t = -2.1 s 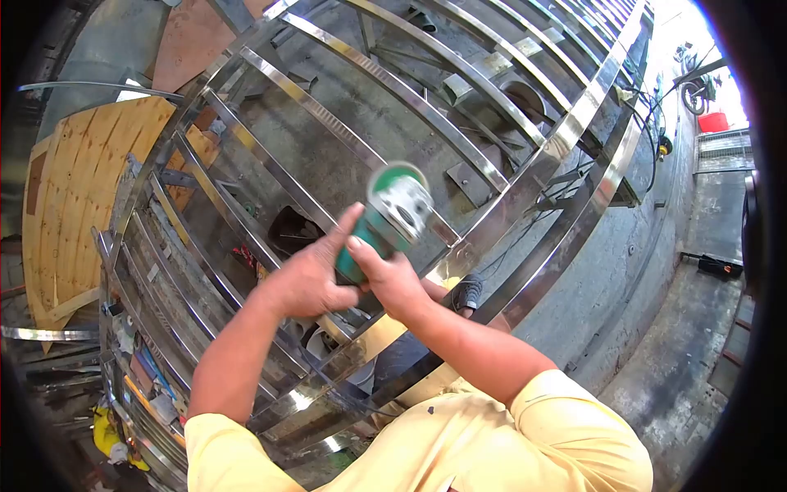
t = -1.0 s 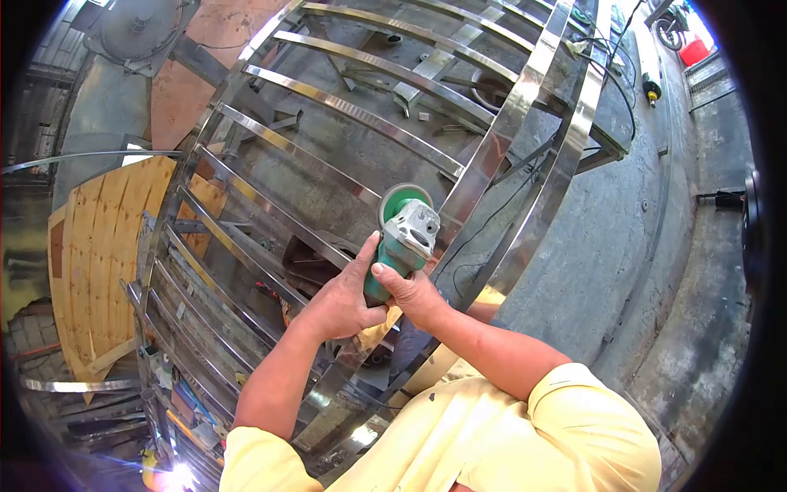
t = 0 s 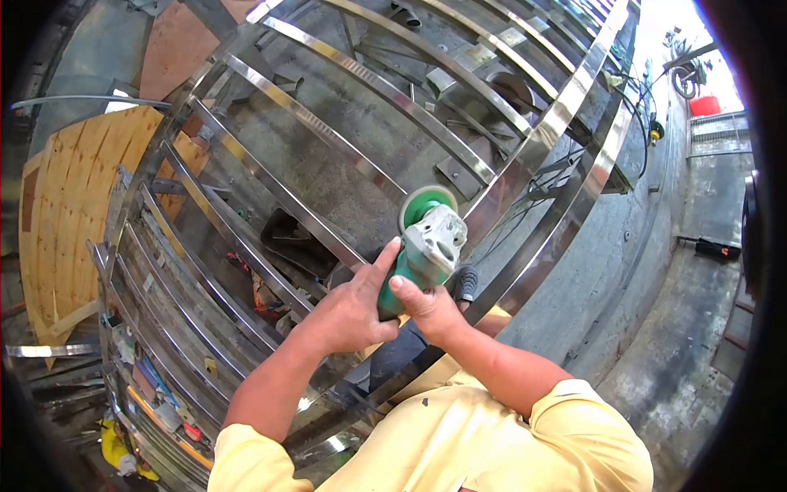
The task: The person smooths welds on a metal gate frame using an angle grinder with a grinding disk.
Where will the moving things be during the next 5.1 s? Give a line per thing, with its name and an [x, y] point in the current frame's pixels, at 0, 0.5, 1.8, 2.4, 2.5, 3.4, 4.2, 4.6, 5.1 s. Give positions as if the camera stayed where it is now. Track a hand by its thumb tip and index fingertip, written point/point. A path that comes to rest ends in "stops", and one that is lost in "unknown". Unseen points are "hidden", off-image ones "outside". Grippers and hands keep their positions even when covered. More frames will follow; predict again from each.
green angle grinder: [421, 252] [370, 292] [362, 320] [346, 323] [337, 323] [338, 314] [506, 362] [535, 415] [521, 427]
green polishing compound block: hidden hidden hidden hidden hidden hidden outside [345, 479] outside
left hand: [394, 324]/[389, 239] [348, 360]/[336, 284] [334, 380]/[335, 312] [322, 383]/[320, 311] [314, 385]/[307, 311] [311, 376]/[309, 298] [419, 457]/[400, 452] [352, 456]/[328, 462] [352, 478]/[373, 447]
right hand: [395, 281]/[391, 263] [337, 334]/[347, 305] [335, 365]/[330, 332] [320, 366]/[316, 334] [311, 365]/[308, 333] [308, 353]/[308, 324] [520, 373]/[502, 325] [554, 428]/[526, 388] [516, 446]/[537, 387]

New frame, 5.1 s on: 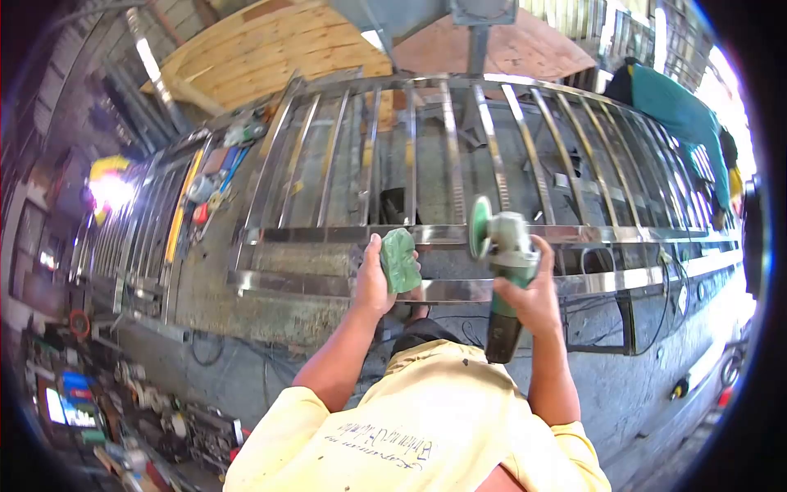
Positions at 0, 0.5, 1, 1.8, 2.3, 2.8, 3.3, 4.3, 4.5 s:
green angle grinder: [507, 273] [507, 273] [536, 267] [522, 227] [582, 235] [454, 238] [564, 261] [567, 245] [602, 254]
green polishing compound block: [400, 260] [475, 235] [368, 287] hidden hidden hidden hidden hidden hidden
left hand: [371, 237]/[405, 236] [461, 223]/[455, 215] [368, 297]/[358, 275] [293, 302]/[277, 301] [293, 299]/[276, 302] [293, 298]/[277, 301] [294, 299]/[275, 300] [404, 276]/[401, 267] [408, 275]/[400, 276]
right hand: [497, 282]/[532, 237] [489, 280]/[531, 251] [526, 265]/[555, 248] [518, 247]/[544, 214] [572, 244]/[600, 222] [449, 266]/[472, 230] [555, 251]/[587, 248] [558, 246]/[585, 236] [595, 249]/[623, 248]

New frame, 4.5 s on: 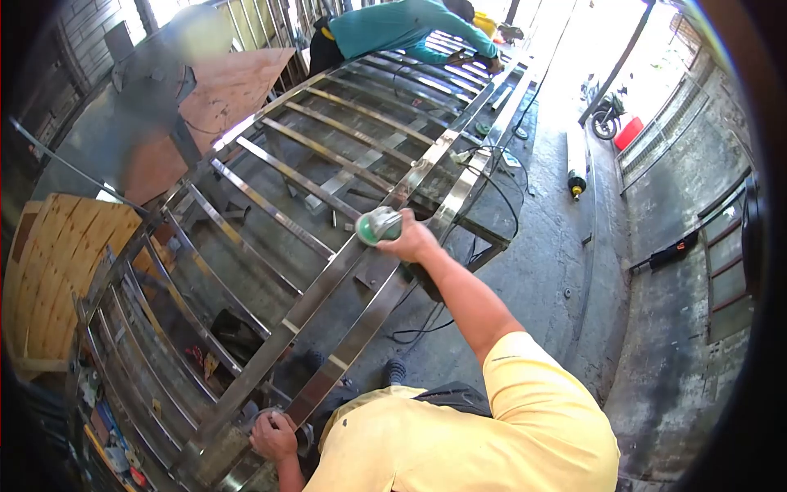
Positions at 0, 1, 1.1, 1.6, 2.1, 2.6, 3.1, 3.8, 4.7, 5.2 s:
green angle grinder: [393, 240] [420, 211] [414, 215] [437, 197] [424, 223] [381, 212] [398, 221] [410, 269] hidden hidden
extension cord outlet box: [461, 156] [461, 156] [461, 156] [461, 156] [461, 156] [461, 156] [460, 155] [477, 165] hidden hidden
left hand: [274, 415]/[271, 418] [273, 415]/[270, 418] [272, 413]/[268, 416] [272, 412]/[267, 412] [273, 404]/[269, 409] [422, 254]/[415, 244] [435, 242]/[423, 246] [453, 278]/[422, 285] unknown
right hand: [382, 246]/[409, 210] [405, 213]/[432, 187] [400, 218]/[424, 191] [420, 188]/[439, 175] [415, 200]/[409, 208] [387, 216]/[374, 178] [477, 142]/[478, 142] [467, 152]/[473, 154] unknown

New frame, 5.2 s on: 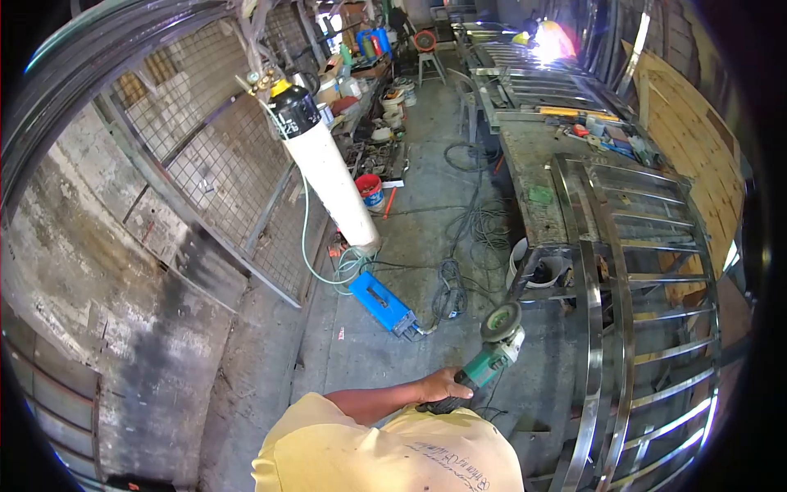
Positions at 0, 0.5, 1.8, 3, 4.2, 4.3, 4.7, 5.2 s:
green angle grinder: hidden [494, 381] [376, 163] [439, 261] [447, 321] [447, 321] [451, 323] [412, 247]
extension cord outlet box: hidden hidden hidden [525, 346] hidden hidden hidden [522, 290]
black and yellow power plug: hidden hidden [514, 390] [513, 335] [490, 339] [491, 342] [493, 331] [556, 261]

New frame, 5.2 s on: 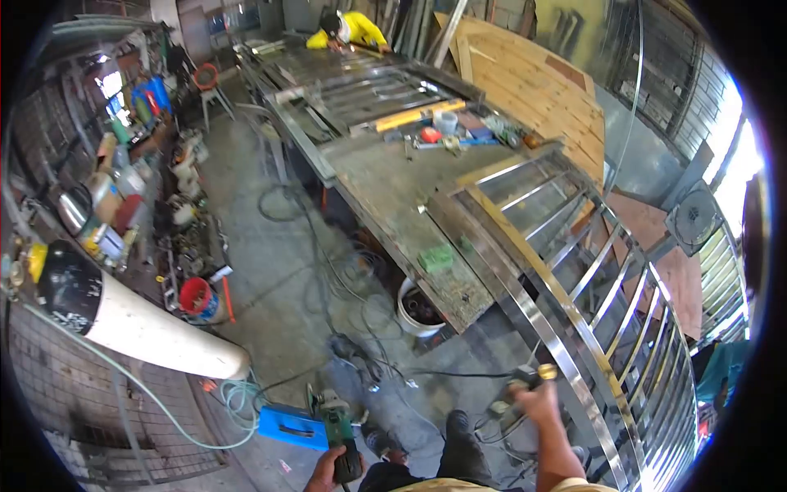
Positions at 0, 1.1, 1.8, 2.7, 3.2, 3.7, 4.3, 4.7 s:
green angle grinder: [338, 433] [420, 297] [408, 169] [403, 182] stops
extension cord outlet box: [499, 407] [553, 270] [552, 304] hidden hidden [508, 255] stops
black and yellow power plug: [536, 374] [565, 244] [570, 287] [536, 254] [534, 256] [523, 256] [532, 284] [518, 287]
left hand: [340, 446]/[353, 449] [433, 327]/[429, 330] [414, 190]/[403, 194] [471, 223]/[466, 217] [527, 236]/[537, 259] [500, 231]/[511, 246] [507, 232]/[519, 251] [515, 233]/[525, 253]
right hand: [513, 386]/[517, 376] [559, 243]/[567, 249] [558, 284]/[570, 286] [529, 258]/[536, 265] [527, 257]/[535, 271] [529, 261]/[527, 260] [536, 292]/[536, 282] [523, 292]/[523, 287]

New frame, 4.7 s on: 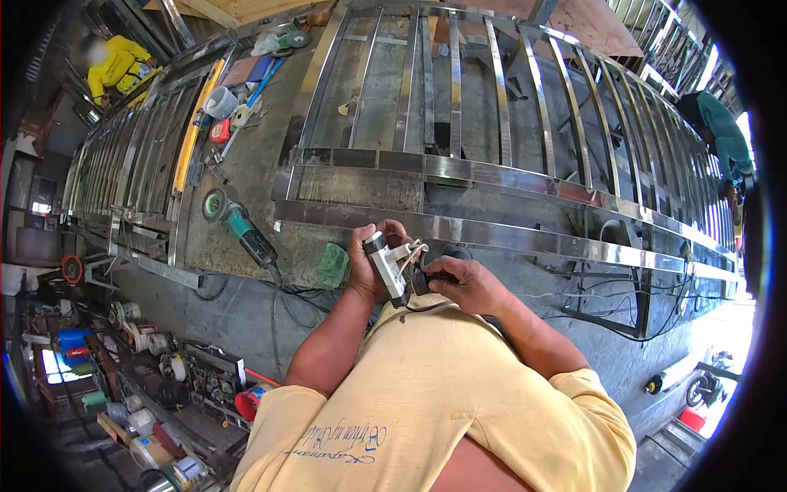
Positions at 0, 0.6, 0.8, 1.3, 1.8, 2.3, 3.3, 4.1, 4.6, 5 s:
extension cord outlet box: [387, 267] [395, 266] [394, 262] [450, 246] [438, 261] [380, 245] [507, 289] [541, 265] [482, 202] hidden
left hand: [367, 223]/[400, 231] [374, 222]/[402, 228] [373, 220]/[399, 230] [437, 201]/[453, 219] [412, 255]/[431, 263] [407, 303]/[411, 300] [456, 342]/[453, 344] [421, 362]/[420, 359] [421, 369]/[421, 368] [427, 345]/[431, 342]
right hand: [433, 286]/[428, 272] [426, 283]/[422, 272] [423, 284]/[421, 271] [445, 274]/[473, 220] [443, 256]/[435, 251] [389, 222]/[363, 251] [512, 295]/[486, 278] [556, 265]/[530, 241] [486, 193]/[493, 207] [471, 314]/[452, 309]

